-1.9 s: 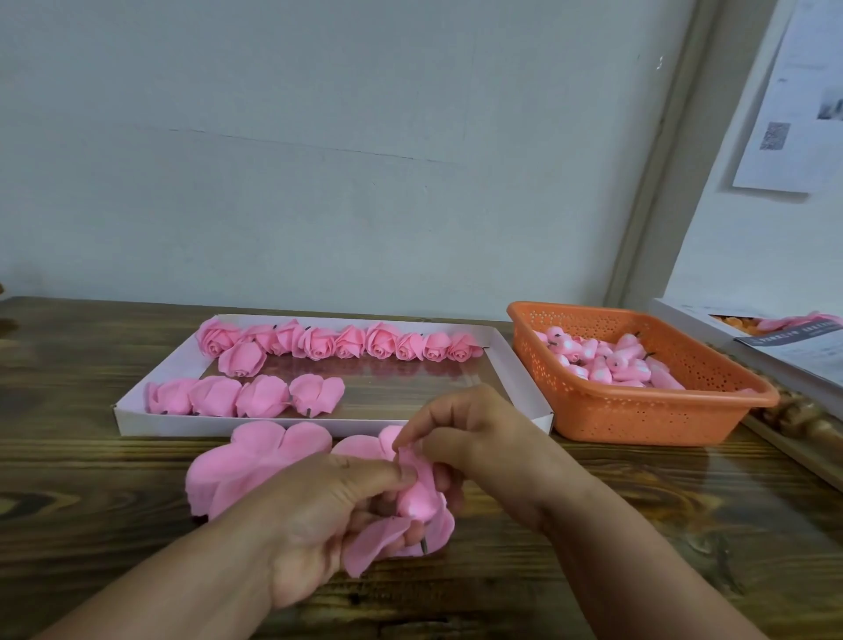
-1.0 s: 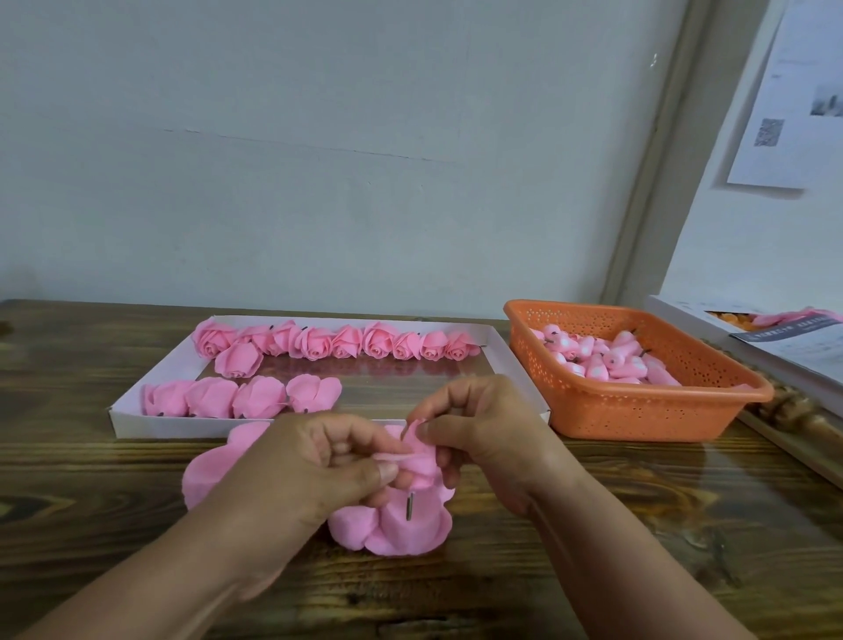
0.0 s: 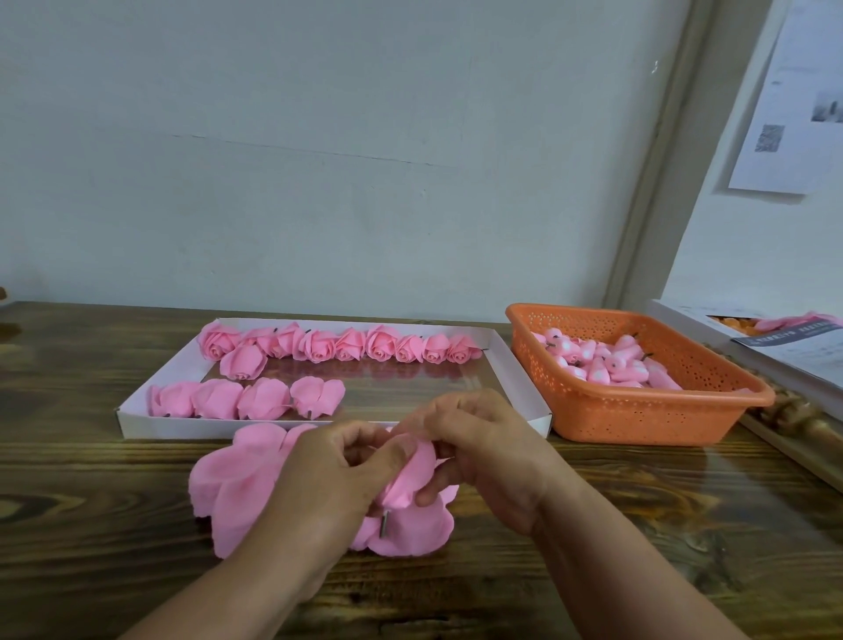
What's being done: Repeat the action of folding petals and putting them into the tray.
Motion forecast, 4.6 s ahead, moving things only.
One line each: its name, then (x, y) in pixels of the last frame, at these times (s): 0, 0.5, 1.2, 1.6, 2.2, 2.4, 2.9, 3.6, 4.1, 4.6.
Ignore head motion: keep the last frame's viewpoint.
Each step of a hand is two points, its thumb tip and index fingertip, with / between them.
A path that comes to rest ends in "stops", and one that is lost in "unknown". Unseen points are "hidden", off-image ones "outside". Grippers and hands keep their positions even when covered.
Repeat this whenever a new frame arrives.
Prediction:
pink rosebud on a short stem: (408, 472) (404, 469) (391, 481) (390, 470) (404, 468) (402, 469) (393, 463) (397, 462) (402, 474) (401, 468)
left hand: (413, 435)/(410, 437) (385, 445)/(394, 447) (371, 451)/(380, 464) (358, 462)/(356, 460) (394, 470)/(401, 426) (394, 468)/(411, 435) (386, 474)/(418, 455) (397, 479)/(419, 432) (399, 486)/(411, 450) (407, 490)/(421, 441)
right hand: (414, 437)/(395, 456) (407, 446)/(401, 445) (399, 483)/(382, 463) (400, 463)/(385, 453) (398, 419)/(393, 438) (397, 422)/(393, 432) (430, 454)/(440, 435) (398, 460)/(400, 477) (399, 475)/(409, 484) (407, 470)/(409, 457)

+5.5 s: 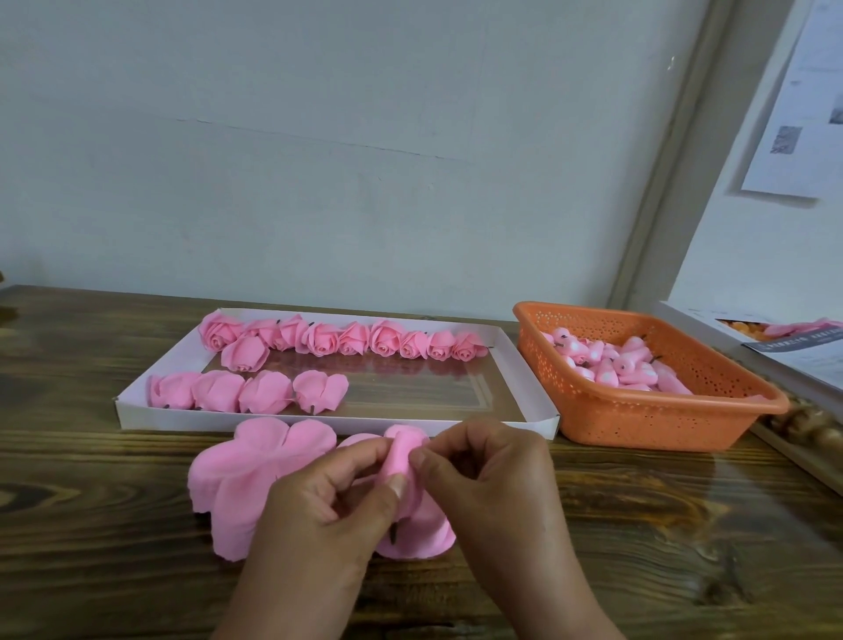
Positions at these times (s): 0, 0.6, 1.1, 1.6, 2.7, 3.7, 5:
pink rosebud on a short stem: (403, 470) (407, 408) (402, 390) (408, 388) (443, 391) (437, 385) (414, 403)
pink five-petal sheet: (419, 525) (419, 525) (419, 525) (419, 525) (397, 472) (400, 397) (401, 445)
left hand: (410, 480)/(427, 445) (420, 399)/(436, 386) (402, 381)/(415, 372) (408, 367)/(416, 360) (396, 450)/(388, 450) (396, 379)/(413, 371) (410, 404)/(411, 406)
right hand: (406, 458)/(410, 475) (393, 394)/(406, 406) (407, 362)/(408, 363) (412, 351)/(412, 362) (455, 362)/(447, 372) (452, 364)/(444, 379) (431, 394)/(431, 415)

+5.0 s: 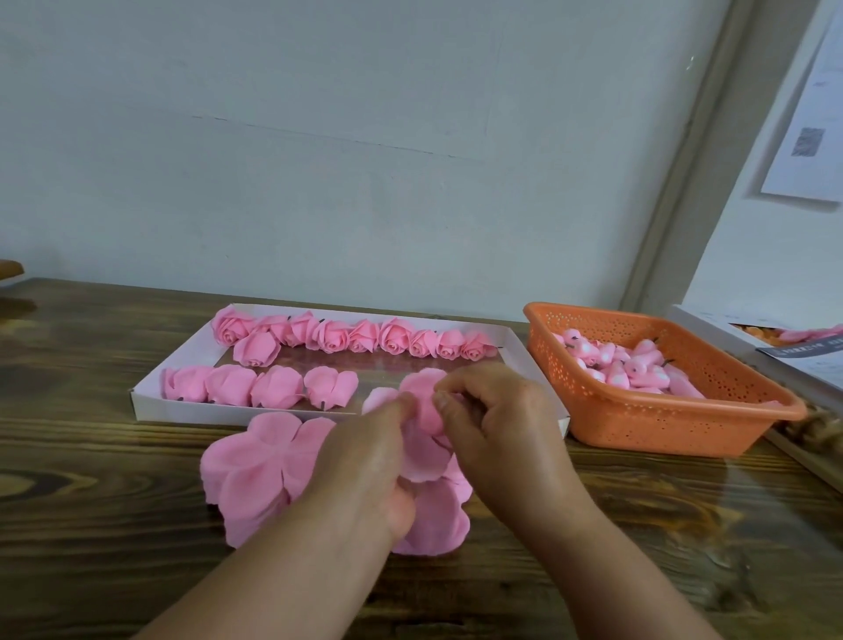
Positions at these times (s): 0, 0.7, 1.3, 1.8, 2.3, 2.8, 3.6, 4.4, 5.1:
pink rosebud on a short stem: (427, 401) (430, 429) (414, 431) (428, 427) (432, 432) (436, 426) (444, 457) (445, 428) (449, 430)
pink five-petal sheet: (416, 442) (426, 463) (416, 468) (419, 463) (411, 470) (409, 468) (407, 459) (455, 469) (429, 445)
left hand: (421, 403)/(423, 404) (416, 429)/(422, 393) (404, 415)/(409, 418) (413, 415)/(437, 433) (417, 412)/(422, 426) (424, 416)/(425, 417) (404, 430)/(410, 438) (431, 340)/(481, 393) (419, 441)/(437, 449)
right hand: (445, 393)/(444, 414) (428, 403)/(421, 420) (419, 410)/(413, 430) (430, 403)/(431, 412) (424, 415)/(434, 422) (414, 439)/(413, 436) (422, 463)/(425, 466) (432, 441)/(414, 401) (438, 431)/(460, 419)

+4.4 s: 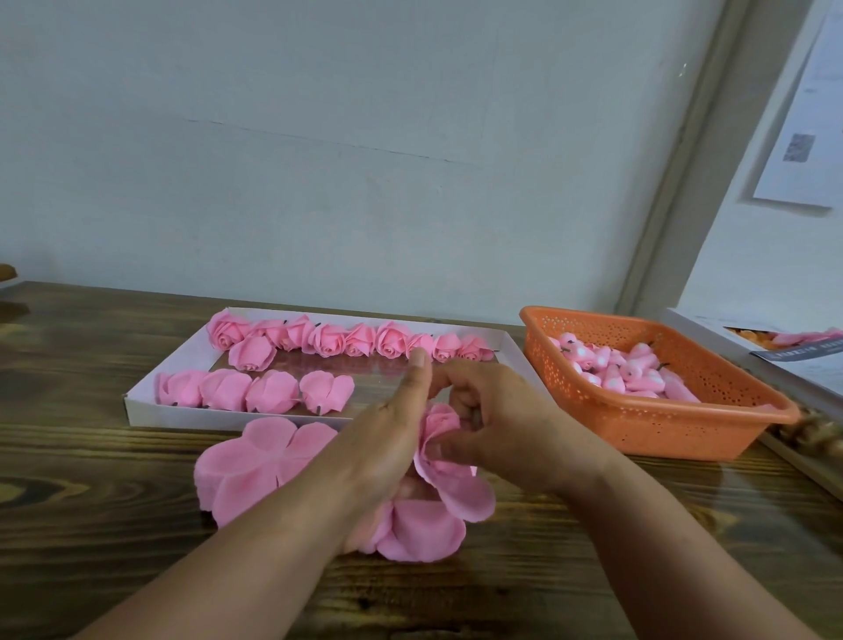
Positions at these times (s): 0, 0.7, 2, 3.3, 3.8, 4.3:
pink rosebud on a short stem: (441, 433) (445, 435) (443, 445) (442, 448) (446, 462) (443, 470)
pink five-petal sheet: (450, 475) (426, 451) (441, 479) (434, 492) (438, 508) (435, 513)
left hand: (427, 345)/(478, 397) (416, 446)/(433, 453) (412, 357)/(447, 413) (447, 465)/(458, 457) (449, 491)/(459, 484) (445, 485)/(454, 480)
right hand: (428, 446)/(411, 406) (434, 436)/(456, 423) (423, 438)/(435, 430) (445, 448)/(443, 437) (444, 460)/(430, 453) (437, 450)/(430, 457)

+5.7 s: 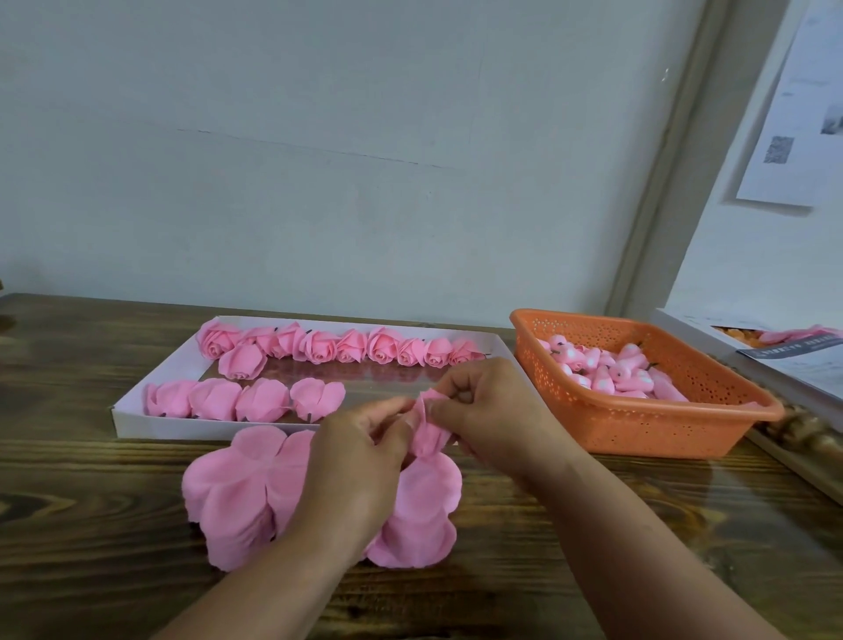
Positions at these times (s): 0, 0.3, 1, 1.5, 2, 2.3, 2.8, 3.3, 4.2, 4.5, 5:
pink rosebud on a short stem: (428, 425) (423, 433) (415, 427) (432, 429) (437, 442) (439, 444) (446, 443) (443, 447) (450, 466) (445, 457) (445, 469)
pink five-petal sheet: (427, 467) (421, 476) (417, 474) (436, 457) (445, 447) (446, 449) (449, 448) (447, 452) (452, 471) (447, 461) (447, 474)
left hand: (415, 409)/(438, 394) (416, 410)/(440, 396) (414, 425)/(434, 433) (431, 431)/(445, 442) (436, 440)/(455, 445) (442, 439)/(460, 445) (446, 437)/(470, 448) (449, 462)/(473, 455) (455, 488)/(477, 466) (446, 478)/(473, 469) (461, 486)/(475, 468)
right hand: (419, 402)/(426, 419) (414, 407)/(422, 429) (449, 402)/(434, 387) (431, 475)/(408, 450) (435, 437)/(445, 446) (428, 451)/(421, 427) (432, 423)/(444, 434) (460, 440)/(445, 427) (454, 430)/(453, 458) (488, 448)/(487, 436) (459, 495)/(454, 469)

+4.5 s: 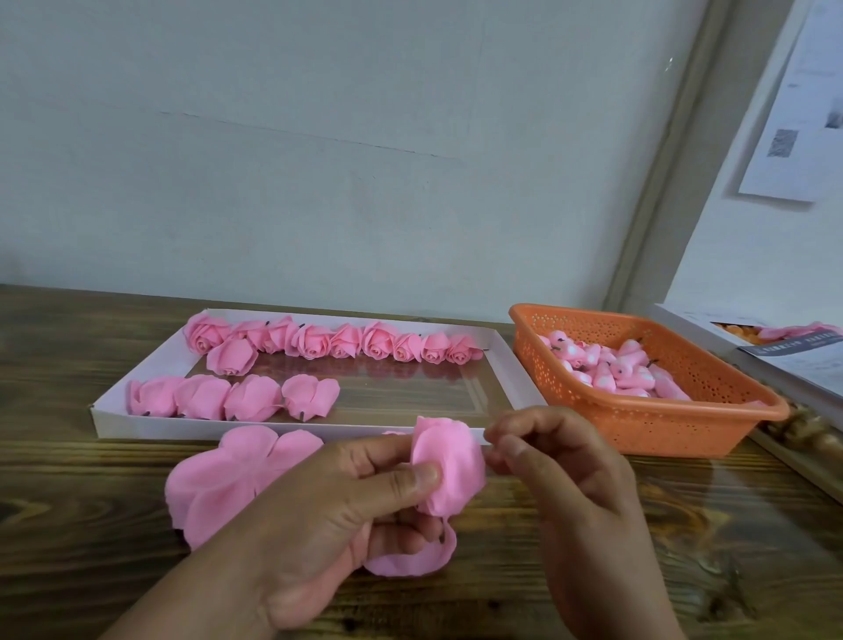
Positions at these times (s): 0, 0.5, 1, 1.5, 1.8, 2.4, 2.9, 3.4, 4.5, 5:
pink rosebud on a short stem: (447, 466) (447, 479) (452, 492) (443, 482) (432, 469) (428, 452) (431, 452) (428, 449) (421, 451) (418, 447)
pink five-petal sheet: (449, 470) (450, 484) (455, 496) (446, 486) (436, 474) (435, 457) (437, 458) (433, 456) (425, 457) (418, 450)
left hand: (448, 489)/(476, 478) (465, 498)/(478, 476) (472, 507)/(479, 486) (452, 512)/(479, 483) (443, 483)/(465, 480) (430, 467)/(456, 440) (429, 467)/(454, 448) (438, 463)/(456, 445) (441, 464)/(455, 446) unknown
right hand: (492, 456)/(491, 442) (464, 509)/(457, 480) (456, 486)/(467, 492) (457, 486)/(466, 486) (433, 452)/(479, 484) (431, 444)/(448, 450) (434, 430)/(457, 449) (440, 421)/(449, 456) (412, 443)/(426, 443) (427, 438)/(425, 430)

